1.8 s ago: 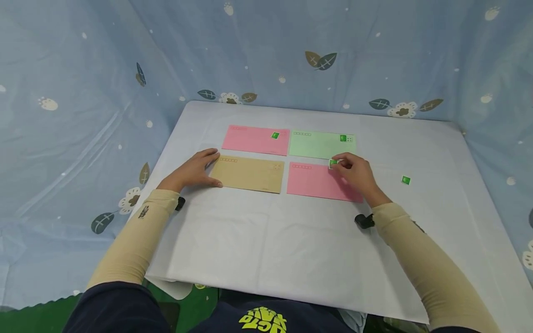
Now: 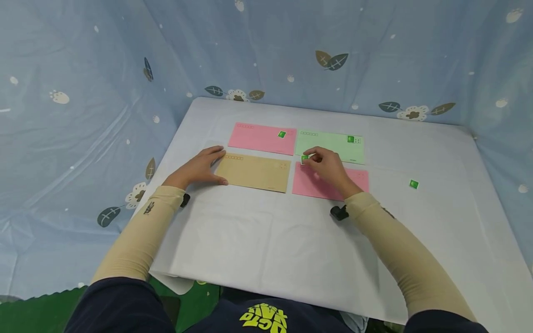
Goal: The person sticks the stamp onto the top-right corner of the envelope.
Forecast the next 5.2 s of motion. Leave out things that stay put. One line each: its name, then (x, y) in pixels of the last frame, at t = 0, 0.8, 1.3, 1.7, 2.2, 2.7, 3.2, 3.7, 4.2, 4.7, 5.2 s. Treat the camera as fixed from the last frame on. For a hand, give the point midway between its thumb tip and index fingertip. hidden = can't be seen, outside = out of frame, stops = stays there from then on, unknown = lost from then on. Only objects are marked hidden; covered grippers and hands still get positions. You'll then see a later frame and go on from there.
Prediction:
green postage stamp: (305, 158) (288, 161) (280, 161) (278, 162) (276, 163) stops
right hand: (302, 159) (286, 161) (279, 163) (275, 165) stops

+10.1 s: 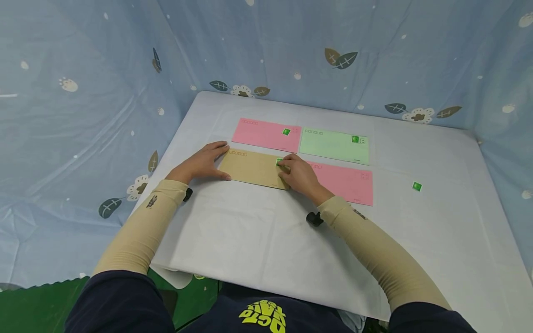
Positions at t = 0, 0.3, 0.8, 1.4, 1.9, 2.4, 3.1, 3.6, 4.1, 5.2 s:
right hand: (276, 169) (276, 169) (276, 169) (276, 168) (276, 168) (282, 165) (297, 161) (314, 162) (333, 163) (380, 170)

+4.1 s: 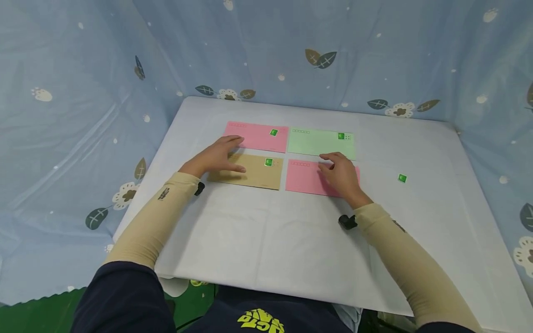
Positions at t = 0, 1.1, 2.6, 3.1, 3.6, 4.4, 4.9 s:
right hand: (319, 161) (365, 165) (412, 175) (408, 176) stops

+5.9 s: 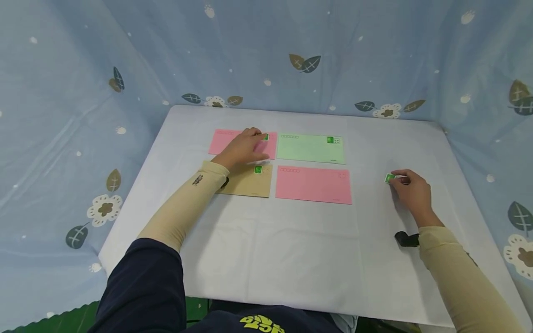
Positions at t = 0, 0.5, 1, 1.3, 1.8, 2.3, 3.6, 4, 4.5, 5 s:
green postage stamp: (390, 178) (385, 175) (379, 175) (375, 174) (369, 171) (364, 170) (349, 169) (343, 170) (341, 170) (337, 172)
left hand: (266, 145) (269, 150) (276, 159) (278, 163) (282, 172) (282, 177) (281, 182) stops
right hand: (394, 177) (390, 174) (384, 173) (381, 172) (375, 170) (368, 169) (353, 168) (346, 168) (343, 169) (340, 170)

